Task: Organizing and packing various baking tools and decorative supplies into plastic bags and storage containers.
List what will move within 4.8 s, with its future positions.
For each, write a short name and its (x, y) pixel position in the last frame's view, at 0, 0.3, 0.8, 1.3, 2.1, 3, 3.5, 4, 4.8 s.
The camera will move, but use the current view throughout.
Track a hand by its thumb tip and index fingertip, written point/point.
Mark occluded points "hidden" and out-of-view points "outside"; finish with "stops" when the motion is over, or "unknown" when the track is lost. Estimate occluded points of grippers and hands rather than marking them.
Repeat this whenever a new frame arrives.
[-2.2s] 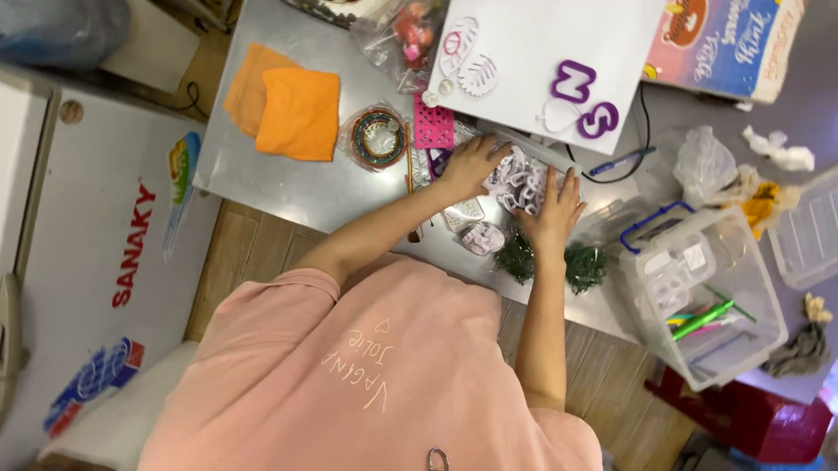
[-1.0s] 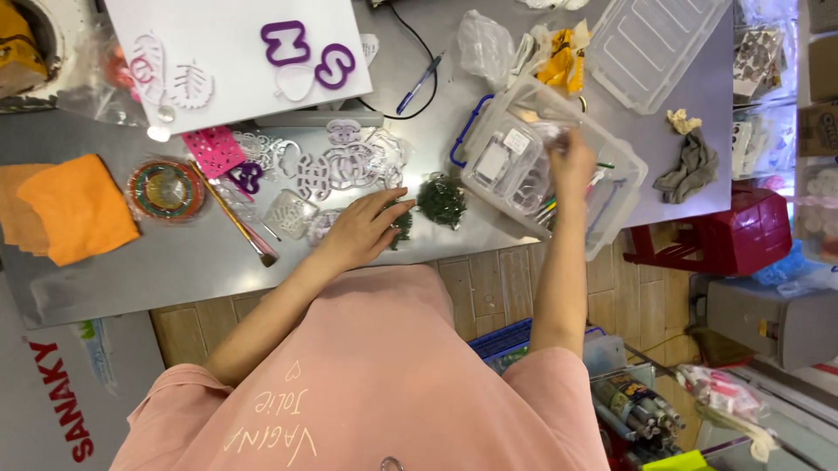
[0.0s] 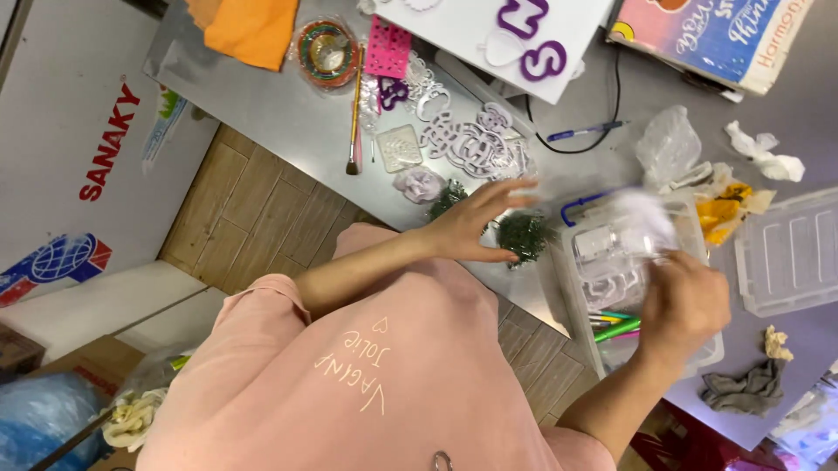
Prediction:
clear bag of white cutters: (638, 220) (472, 282) (375, 187) (334, 128) (360, 177) (346, 202) (378, 179) (370, 180) (383, 177)
white oval ring cutter: (521, 160) (521, 160) (521, 160) (521, 160) (521, 160) (521, 160) (509, 188) (416, 180) (425, 179)
left hand: (513, 260)/(536, 202) (442, 320)/(520, 269) (365, 227)/(400, 165) (326, 161)/(361, 109) (343, 189)/(390, 177) (334, 203)/(354, 199) (365, 149)/(384, 160) (388, 150)/(397, 163) (394, 155)/(401, 150)
right hand: (665, 265)/(664, 266) (516, 293)/(509, 283) (438, 126)/(451, 113) (431, 101)/(442, 107) (377, 180)/(384, 176) (350, 229)/(359, 218) (493, 186)/(525, 188) (420, 175)/(441, 167) (437, 172)/(445, 167)

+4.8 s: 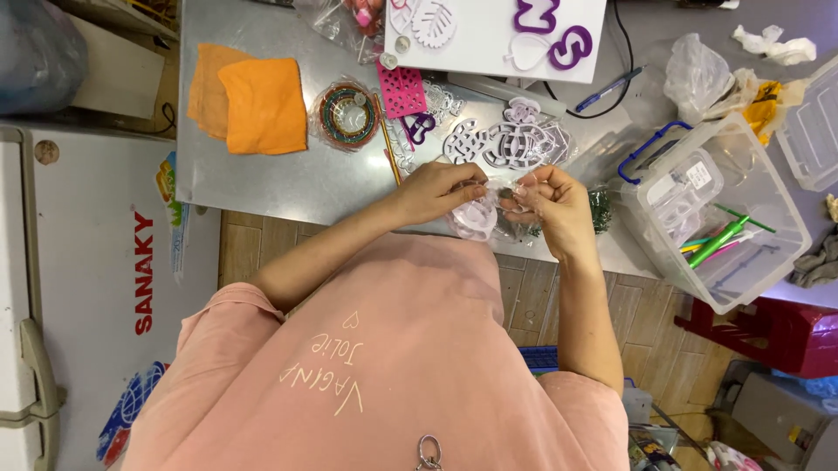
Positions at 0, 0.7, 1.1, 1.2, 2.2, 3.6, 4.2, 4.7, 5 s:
clear bag of white cutters: (474, 215) (466, 243) (486, 212) (489, 217) (668, 231) (696, 194) (670, 186) (670, 186) hidden
red and white plastic bag: (728, 457) (728, 457) (728, 457) (728, 457) (728, 457) (728, 457) (728, 457) (728, 457) outside
left hand: (484, 193)/(481, 184) (480, 209)/(483, 214) (484, 185)/(493, 179) (496, 194)/(494, 191) (675, 239)/(654, 239) (607, 235)/(612, 232) (709, 344)/(707, 345) outside outside
right hand: (523, 190)/(527, 183) (471, 243)/(465, 227) (505, 233)/(511, 220) (512, 227)/(522, 222) (715, 251)/(734, 252) (710, 213)/(718, 202) outside outside outside

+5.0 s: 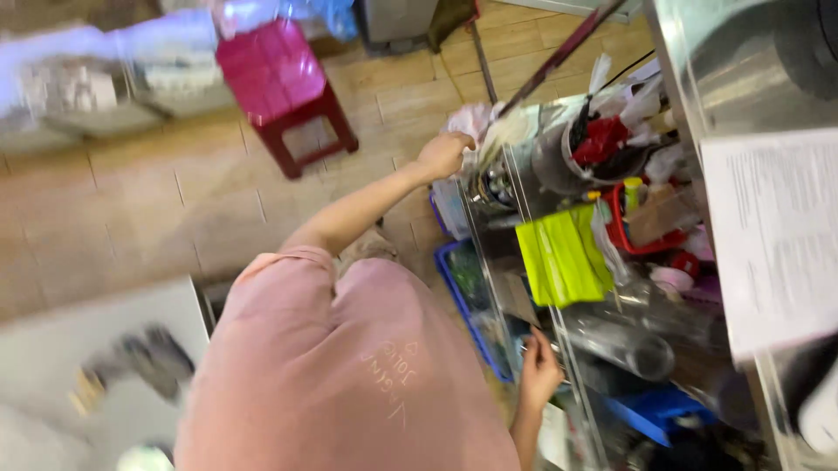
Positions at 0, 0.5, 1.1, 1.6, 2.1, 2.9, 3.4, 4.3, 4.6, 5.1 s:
red and white plastic bag: (469, 127) (457, 156) (453, 145) (440, 128) (441, 123) (438, 119) (443, 115) (451, 104) (451, 103) (463, 132)
stack of small zip bags: hidden hidden hidden hidden hidden hidden hidden (485, 101) (487, 93) (480, 192)
left hand: (456, 153)/(471, 148) (464, 120)/(463, 119) (456, 99)/(462, 101) (451, 62)/(452, 77) (459, 54)/(455, 75) (463, 62)/(456, 69) (466, 68)/(462, 72) (463, 68)/(473, 75) (460, 63)/(463, 67) (477, 179)/(494, 175)
right hand: (535, 340)/(537, 328) (449, 206)/(451, 198) (460, 110)/(452, 119) (479, 108)/(464, 101) (447, 103)/(451, 108) (459, 131)/(460, 139) (448, 110)/(448, 120) (478, 118)/(480, 111) (484, 115)/(496, 104) (475, 207)/(476, 209)

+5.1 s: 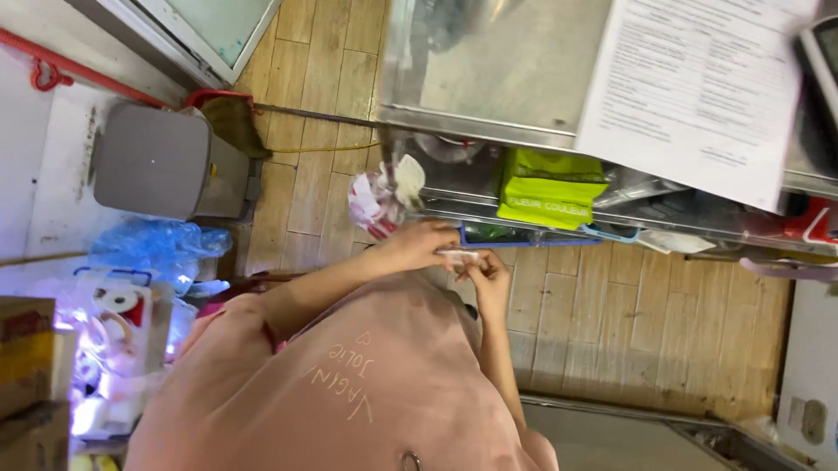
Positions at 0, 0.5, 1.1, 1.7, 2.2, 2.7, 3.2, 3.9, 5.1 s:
stack of small zip bags: (460, 258) (694, 349) outside outside outside outside outside outside outside
left hand: (453, 268)/(454, 246) (681, 343)/(683, 340) outside outside outside outside outside outside outside
right hand: (467, 261)/(468, 259) (680, 348)/(686, 339) outside outside outside outside outside outside outside

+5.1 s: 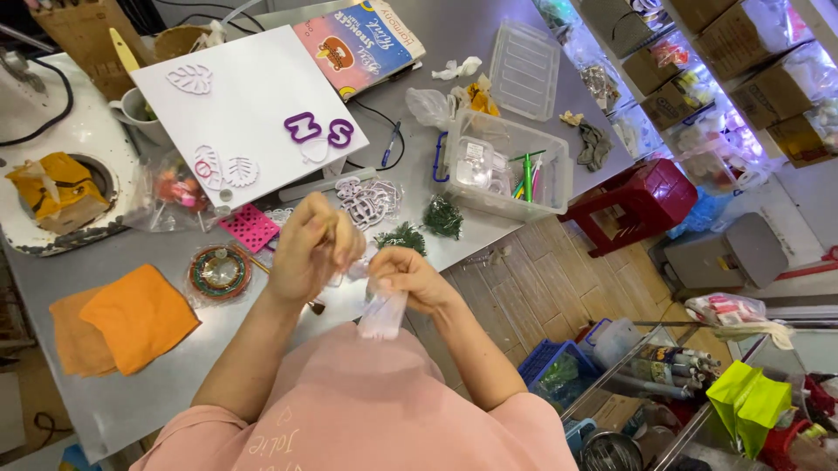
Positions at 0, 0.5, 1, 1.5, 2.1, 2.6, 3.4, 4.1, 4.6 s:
stack of small zip bags: (384, 309) (314, 267) (234, 312) (257, 352) (244, 304) (210, 312) stops
small clear zip bag: (334, 262) (21, 333) (127, 325) (127, 325) (150, 310) (120, 269) (85, 281) (111, 262) (149, 262)
small round clear mold: hidden hidden (184, 209) (184, 209) (184, 209) (184, 209) (184, 209) (206, 203) (182, 212)
left hand: (315, 215)/(320, 235) outside/(24, 274) (212, 318)/(216, 294) (244, 350)/(240, 345) (132, 299)/(163, 298) (152, 272)/(151, 255) (114, 289)/(91, 293) (127, 295)/(125, 283) (160, 291)/(166, 278)
right hand: (383, 283)/(374, 272) (333, 261)/(327, 255) (265, 291)/(258, 289) (261, 345)/(255, 324) (250, 310)/(257, 288) (257, 284)/(254, 275) (279, 266)/(281, 264) (237, 200)/(232, 209) (220, 212)/(224, 220)

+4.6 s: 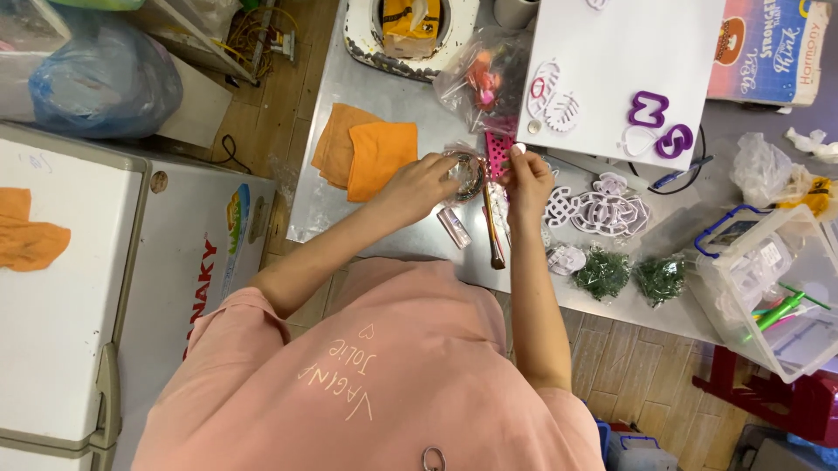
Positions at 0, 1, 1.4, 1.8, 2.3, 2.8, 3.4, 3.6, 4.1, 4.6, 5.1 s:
small clear zip bag: (458, 167) (460, 176) (456, 176) (455, 176) (466, 188) (465, 209) (447, 198) (447, 201) (448, 201) (444, 195) (450, 199)
small round clear mold: (534, 127) (537, 128) (538, 130) (523, 140) (476, 189) hidden hidden hidden hidden hidden hidden
gold-handled brush: (491, 220) (491, 220) (491, 220) (491, 220) (491, 220) (491, 220) (479, 182) (483, 219) stops
left hand: (440, 191)/(451, 184) (450, 215)/(453, 207) (448, 214)/(447, 209) (445, 212)/(447, 206) (462, 215)/(458, 211) (448, 233)/(448, 225) (434, 236)/(429, 232) (435, 237)/(435, 231) (437, 232)/(436, 225) (432, 225)/(430, 219) (436, 229)/(439, 227)
right hand: (518, 151)/(512, 159) (513, 148)/(539, 122) (511, 141)/(537, 120) (516, 145)/(519, 137) (475, 188)/(480, 183) (489, 198)/(489, 197) (466, 181)/(470, 182) (480, 202)/(491, 200) (488, 188)/(493, 190) (496, 163)/(511, 165) (498, 158)/(505, 164)

